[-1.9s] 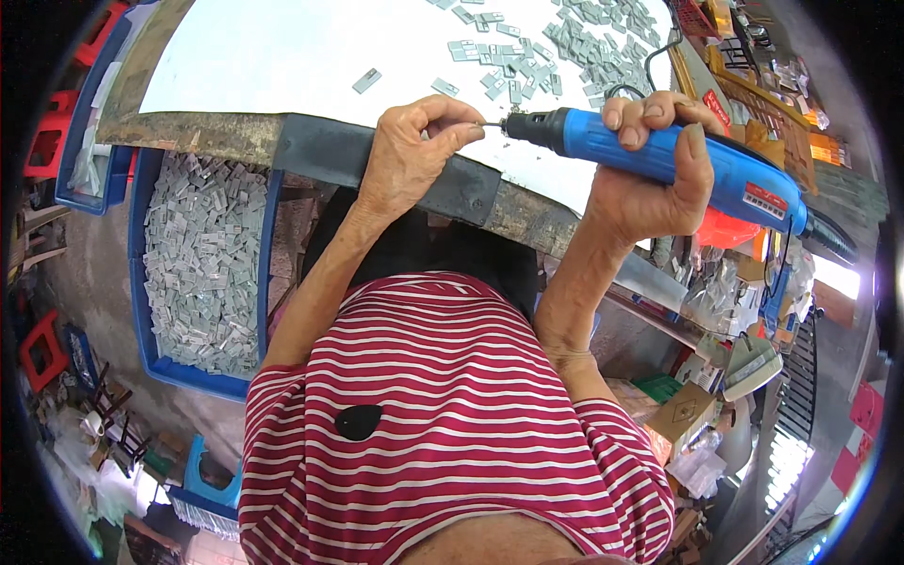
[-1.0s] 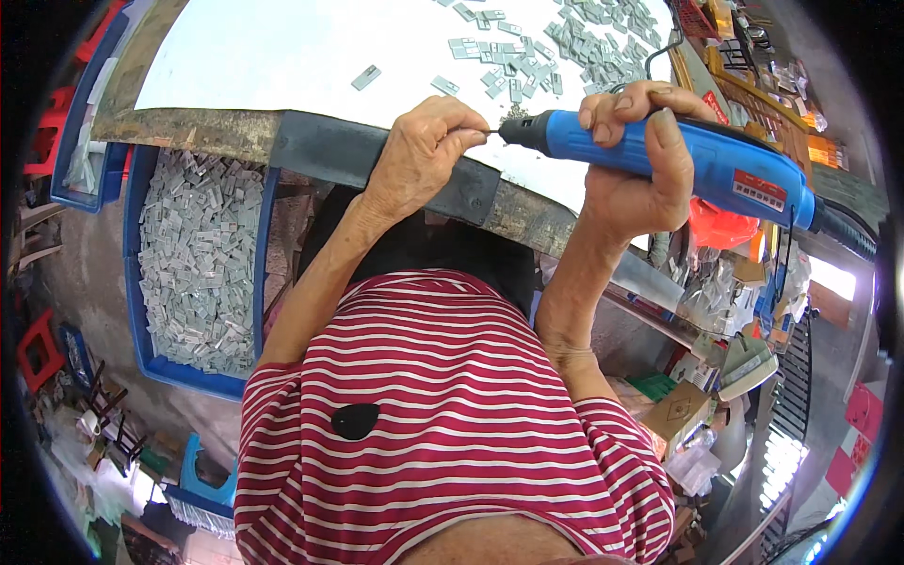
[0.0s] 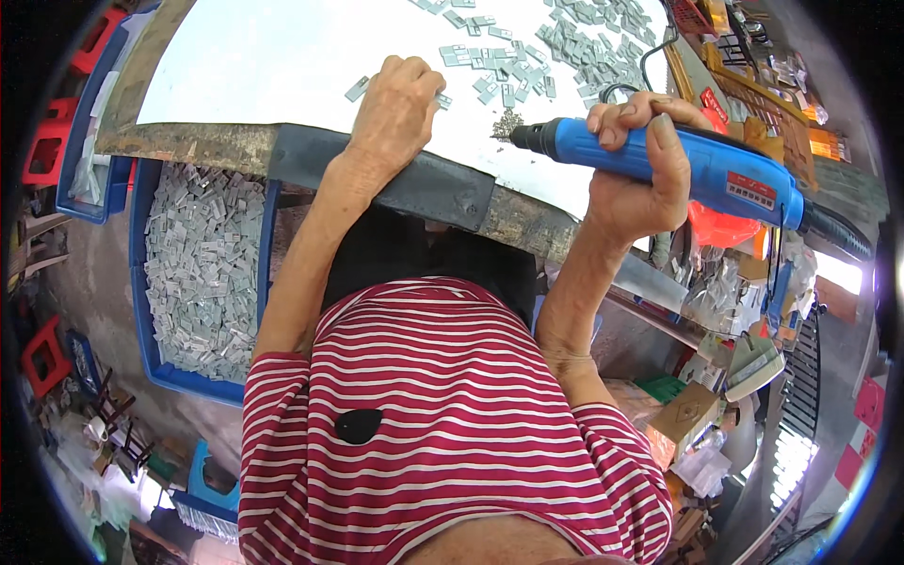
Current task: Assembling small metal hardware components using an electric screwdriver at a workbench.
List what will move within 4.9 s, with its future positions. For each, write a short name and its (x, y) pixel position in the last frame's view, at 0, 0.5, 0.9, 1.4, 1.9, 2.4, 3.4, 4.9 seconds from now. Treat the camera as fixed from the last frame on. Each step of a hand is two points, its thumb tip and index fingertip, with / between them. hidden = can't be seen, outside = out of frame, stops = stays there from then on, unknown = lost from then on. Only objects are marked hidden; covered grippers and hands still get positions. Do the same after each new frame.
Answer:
blue electric screwdriver: (681, 162) (636, 97) (616, 86) (607, 88) (604, 94) (600, 87) (575, 65) (693, 228)
small grey metal plate: (357, 89) (357, 89) (357, 89) (357, 89) (357, 89) (357, 89) (357, 89) (256, 85)
small grey metal plate: (441, 100) (467, 127) (468, 127) (467, 127) (467, 127) (469, 125) (469, 129) (256, 84)
left hand: (432, 102)/(438, 84) (458, 125)/(458, 114) (461, 126)/(459, 114) unknown
right hand: (658, 125)/(670, 98) (568, 55)/(586, 45) (543, 50)/(554, 42) (532, 56)/(544, 43) (517, 78)/(533, 47) (504, 75)/(521, 57) (492, 61)/(495, 47) (679, 221)/(691, 180)

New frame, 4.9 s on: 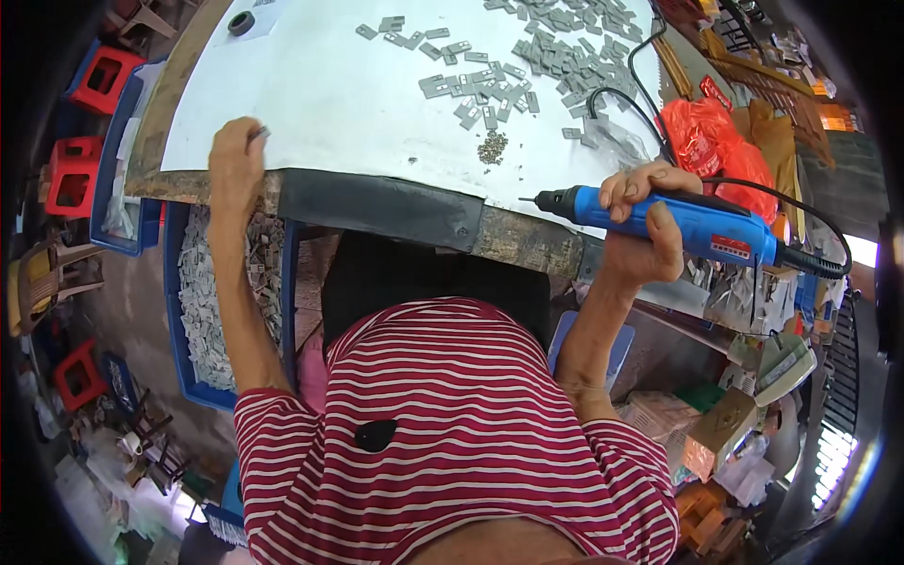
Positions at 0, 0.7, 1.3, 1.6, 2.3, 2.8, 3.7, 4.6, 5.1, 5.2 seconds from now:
blue electric screwdriver: (675, 223) (685, 235) (683, 242) (680, 221) (668, 200) (673, 204) (685, 206) stops
left hand: (255, 137)/(253, 129) (341, 136)/(344, 120) (465, 125)/(471, 111) (449, 121)/(458, 108) (490, 185)/(497, 162) (506, 172)/(508, 166) (482, 154)/(501, 154) stops
right hand: (660, 218)/(667, 172) (660, 223)/(675, 189) (658, 228)/(675, 195) (655, 203)/(668, 171) (654, 184)/(660, 147) (675, 195)/(691, 158) (698, 203)/(710, 156) (691, 204)/(700, 154) unknown

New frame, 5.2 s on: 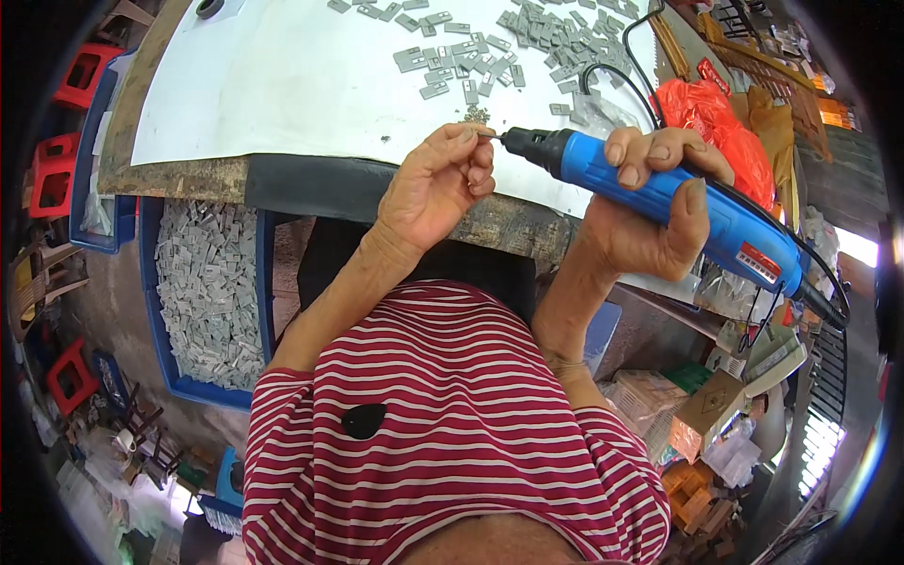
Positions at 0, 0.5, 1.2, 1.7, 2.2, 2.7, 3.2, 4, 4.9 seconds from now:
blue electric screwdriver: (685, 203) (683, 217) (684, 214) (684, 213) (676, 226) (668, 229) (674, 229) (671, 234) (682, 234)
right hand: (695, 198)/(714, 147) (696, 225)/(712, 161) (698, 218)/(711, 158) (690, 204)/(710, 152) (675, 227)/(700, 160) (665, 230)/(692, 167) (672, 226)/(697, 169) (671, 234)/(696, 173) (685, 232)/(706, 179)

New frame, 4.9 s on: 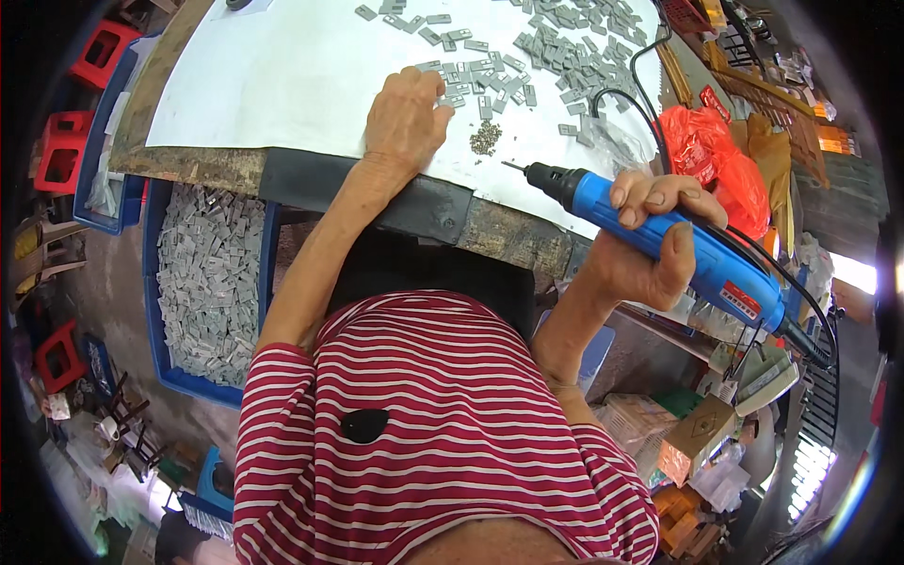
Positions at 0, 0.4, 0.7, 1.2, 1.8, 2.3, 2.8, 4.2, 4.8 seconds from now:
blue electric screwdriver: (681, 244) (678, 242) (664, 202) (578, 71) (555, 65) (552, 69) (541, 70) (630, 129) (608, 120)
small grey metal plate: (451, 102) (446, 111) (440, 119) (443, 128) (446, 128) (447, 129) (445, 129) (434, 129) (364, 118)
left hand: (445, 106)/(437, 92) (434, 115)/(429, 104) (433, 122)/(434, 107) (440, 129)/(439, 116) (441, 128)/(439, 116) (443, 129)/(440, 114) (441, 130)/(436, 119) (434, 129)/(430, 119) (370, 121)/(374, 107)
right hand: (683, 243)/(704, 195) (675, 239)/(695, 187) (641, 170)/(666, 132) (511, 43)/(528, 29) (489, 45)/(497, 30) (481, 51)/(492, 38) (463, 59)/(477, 40) (587, 97)/(600, 68) (560, 84)/(576, 60)

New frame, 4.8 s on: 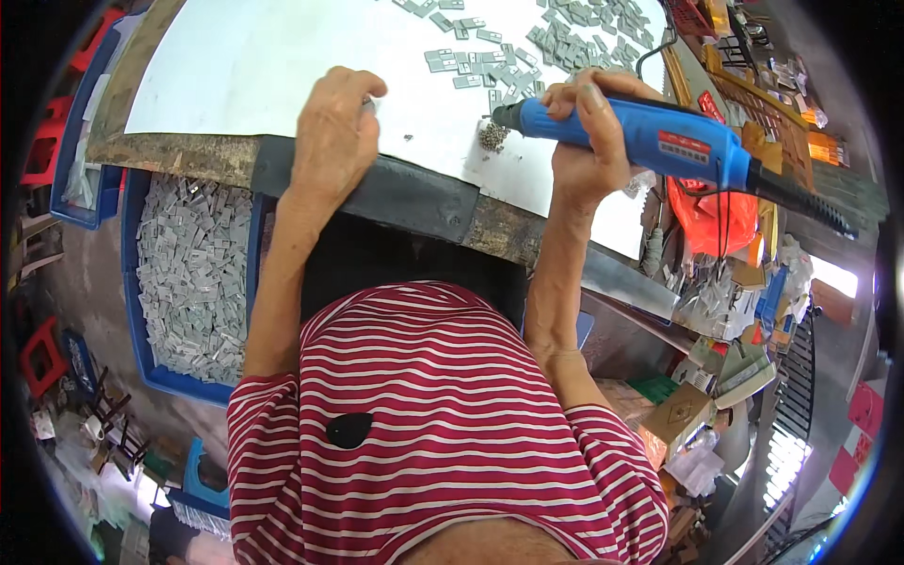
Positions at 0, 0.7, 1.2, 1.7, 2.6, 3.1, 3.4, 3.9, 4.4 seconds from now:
blue electric screwdriver: (633, 136) (653, 153) (653, 152) (651, 150) (644, 157) (648, 157) (661, 173) (674, 197) (672, 200)
left hand: (374, 109)/(379, 94) (472, 127)/(462, 113) (468, 129)/(459, 119) (467, 131)/(462, 121) (462, 132)/(462, 123) (463, 132)/(462, 117) (457, 120)/(459, 106) (466, 87)/(470, 70) (462, 97)/(465, 85)
right hand: (590, 94)/(607, 71) (644, 127)/(659, 93) (641, 122)/(651, 90) (635, 117)/(649, 89) (626, 122)/(641, 99) (632, 121)/(648, 99) (646, 136)/(664, 113) (665, 163)/(681, 141) (659, 167)/(673, 143)

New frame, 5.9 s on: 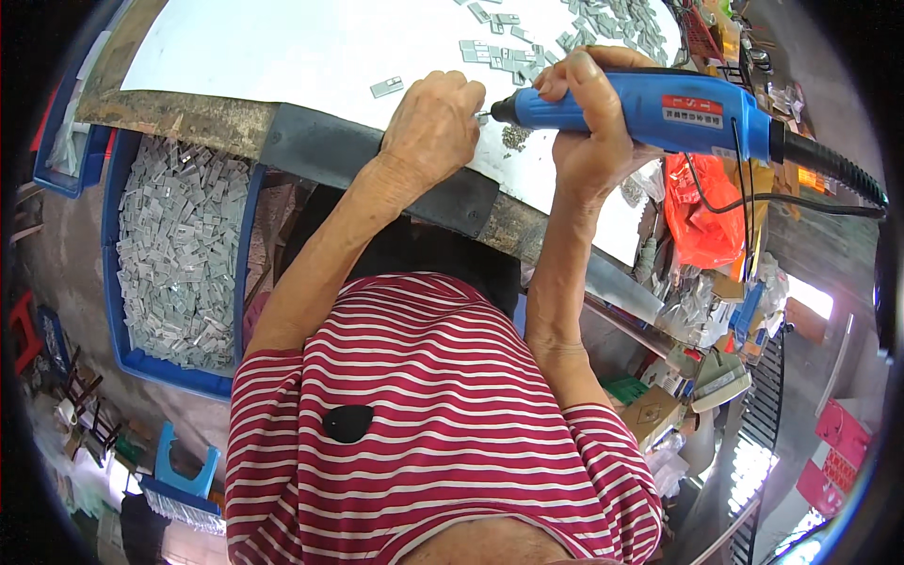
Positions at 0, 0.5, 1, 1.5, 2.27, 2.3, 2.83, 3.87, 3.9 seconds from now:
blue electric screwdriver: (643, 109) (632, 103) (632, 111) (623, 95) (668, 152) (674, 159) (691, 227) (664, 213) (664, 213)
small grey metal plate: (387, 88) (387, 88) (387, 88) (387, 88) (387, 88) (387, 88) (378, 71) (290, 61) (290, 61)
small grey metal plate: (479, 120) (479, 119) (478, 118) (478, 119) (480, 123) (475, 120) (383, 77) (315, 51) (315, 51)
left hand: (470, 118)/(467, 112) (467, 117)/(466, 112) (467, 119)/(466, 107) (465, 117)/(464, 109) (474, 121)/(474, 108) (474, 120)/(473, 108) (376, 78)/(372, 70) (470, 124)/(479, 119) (470, 124)/(479, 119)
right hand: (577, 62)/(596, 53) (558, 58)/(578, 48) (550, 69)/(565, 60) (530, 69)/(559, 49) (605, 110)/(629, 73) (616, 119)/(640, 81) (673, 197)/(694, 172) (633, 175)/(657, 154) (633, 174)/(656, 152)

